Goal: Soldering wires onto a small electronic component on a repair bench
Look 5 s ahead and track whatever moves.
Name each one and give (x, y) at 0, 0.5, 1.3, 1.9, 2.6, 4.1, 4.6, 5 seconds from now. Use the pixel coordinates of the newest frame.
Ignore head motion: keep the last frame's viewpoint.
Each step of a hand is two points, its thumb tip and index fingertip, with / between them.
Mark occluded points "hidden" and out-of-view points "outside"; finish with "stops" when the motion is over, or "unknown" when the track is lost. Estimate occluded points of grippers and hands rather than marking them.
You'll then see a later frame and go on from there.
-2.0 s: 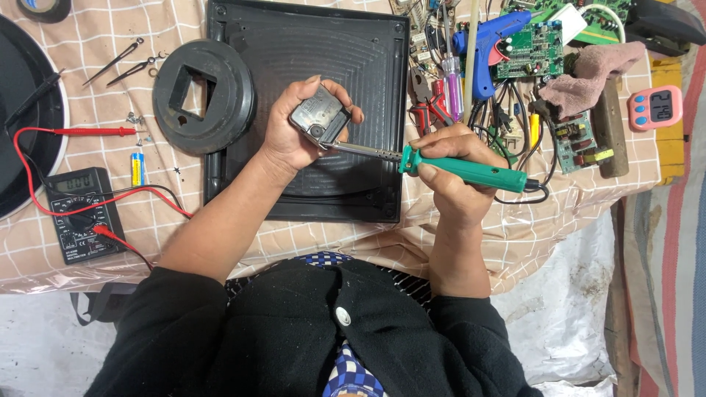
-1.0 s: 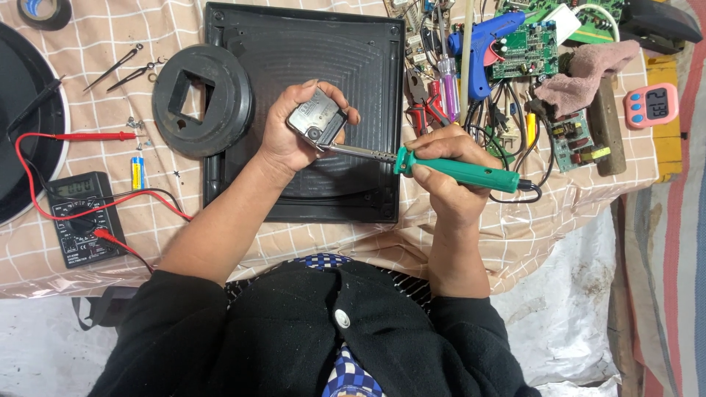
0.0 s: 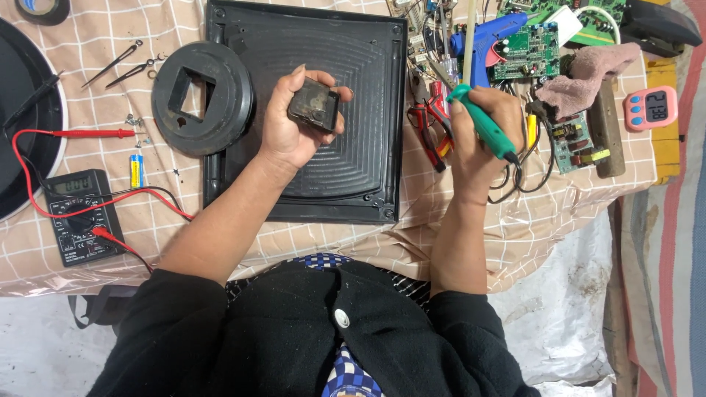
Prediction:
green-handled soldering iron: (472, 111) (461, 106) (460, 107) (463, 108) (437, 157) (431, 156) stops
left hand: (303, 72)/(330, 85) (303, 73)/(330, 86) (303, 72)/(330, 85) (299, 69)/(328, 84) (308, 73)/(339, 93) (315, 80)/(342, 95) stops
right hand: (460, 100)/(468, 97) (448, 97)/(458, 95) (449, 102)/(457, 97) (451, 101)/(459, 99) (427, 157)/(435, 143) (422, 154)/(429, 145) stops

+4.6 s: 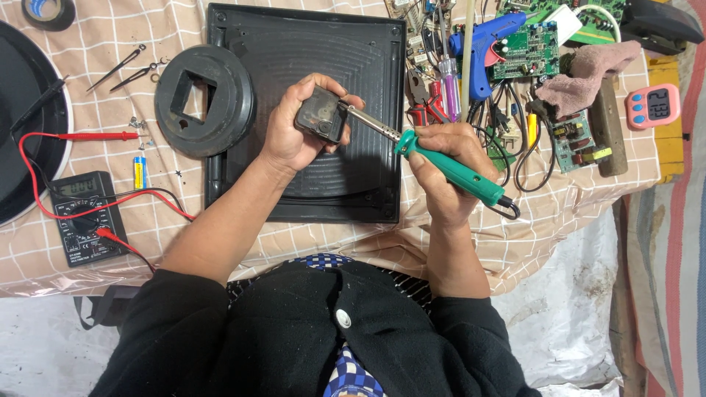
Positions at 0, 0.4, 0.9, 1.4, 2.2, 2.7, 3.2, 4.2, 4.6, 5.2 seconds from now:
green-handled soldering iron: (426, 156) (426, 156) (444, 149) (461, 106) (457, 109) (458, 108) (458, 108) (429, 155) (430, 155) (425, 158)
left hand: (312, 81)/(340, 95) (313, 81)/(341, 96) (314, 85)/(338, 89) (305, 75)/(329, 84) (304, 71)/(329, 82) (295, 70)/(335, 86) (297, 69)/(334, 90) (301, 68)/(341, 89) (306, 70)/(343, 91) (307, 71)/(342, 92)
right hand: (416, 152)/(424, 145) (415, 152)/(424, 145) (432, 147)/(442, 135) (450, 97)/(458, 93) (447, 101)/(455, 98) (448, 101)/(454, 99) (447, 100)/(455, 98) (419, 158)/(426, 144) (419, 155)/(427, 144) (414, 156)/(423, 147)

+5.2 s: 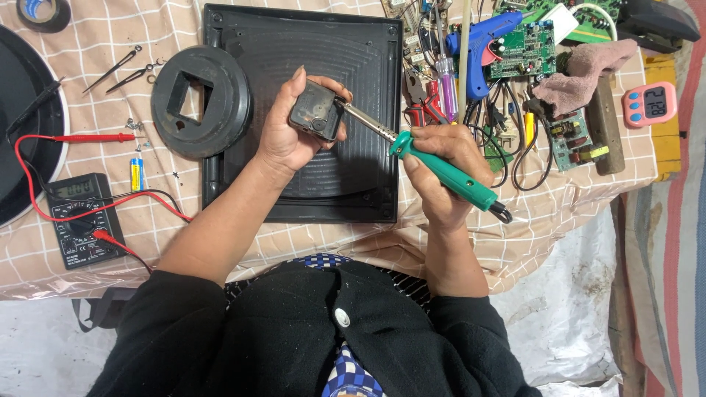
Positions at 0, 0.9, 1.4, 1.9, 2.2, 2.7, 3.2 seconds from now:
green-handled soldering iron: (421, 158) (413, 165) (400, 172) (494, 125) (620, 25) (604, 20) (568, 32)
left hand: (303, 72)/(339, 93) (300, 73)/(336, 85) (301, 70)/(335, 85) (295, 66)/(330, 80) (295, 67)/(327, 75) stops
right hand: (410, 156)/(419, 147) (394, 157)/(404, 151) (386, 166)/(393, 158) (478, 120)/(492, 109) (613, 8)/(622, 7) (640, 27)/(615, 21) (607, 32)/(565, 34)

